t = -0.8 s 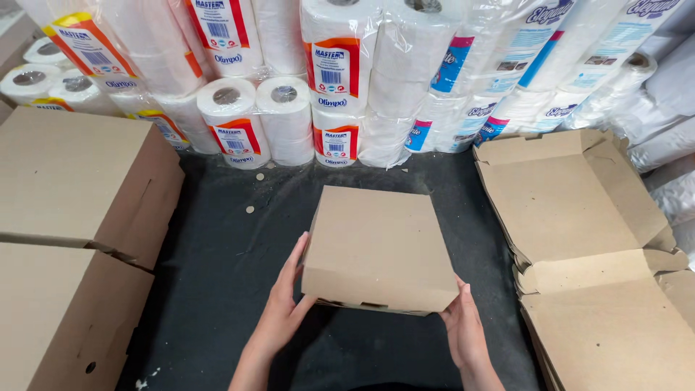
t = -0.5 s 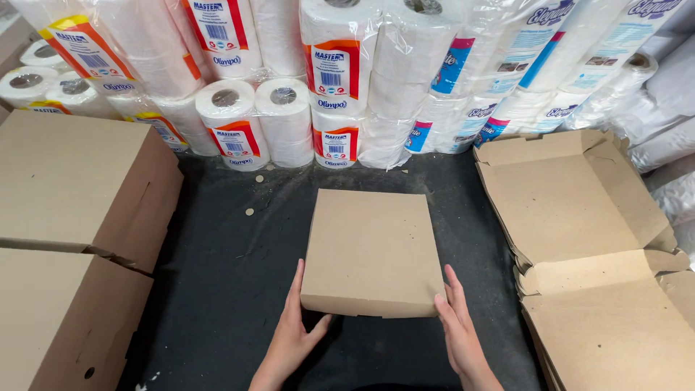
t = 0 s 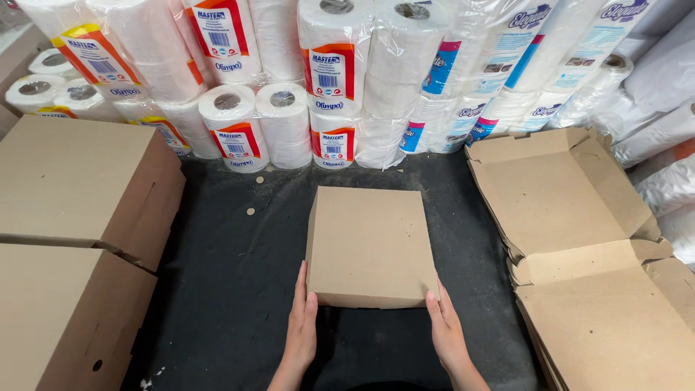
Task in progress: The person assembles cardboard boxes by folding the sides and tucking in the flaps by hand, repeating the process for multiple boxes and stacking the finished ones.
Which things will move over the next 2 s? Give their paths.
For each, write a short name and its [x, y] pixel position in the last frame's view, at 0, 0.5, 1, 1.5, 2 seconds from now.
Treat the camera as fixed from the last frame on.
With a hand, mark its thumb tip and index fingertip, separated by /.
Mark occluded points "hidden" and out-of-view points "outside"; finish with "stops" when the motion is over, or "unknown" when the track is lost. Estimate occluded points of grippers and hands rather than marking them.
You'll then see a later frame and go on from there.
closed brown cardboard box: [370, 244] [371, 250] [378, 249] [372, 246] [226, 265]
left hand: [309, 292]/[301, 264] [310, 294]/[302, 270] [315, 293]/[308, 268] [310, 302]/[306, 276] outside/[165, 379]
right hand: [431, 292]/[433, 272] [431, 298]/[435, 273] [442, 298]/[442, 272] [440, 286]/[432, 289] [339, 269]/[327, 242]

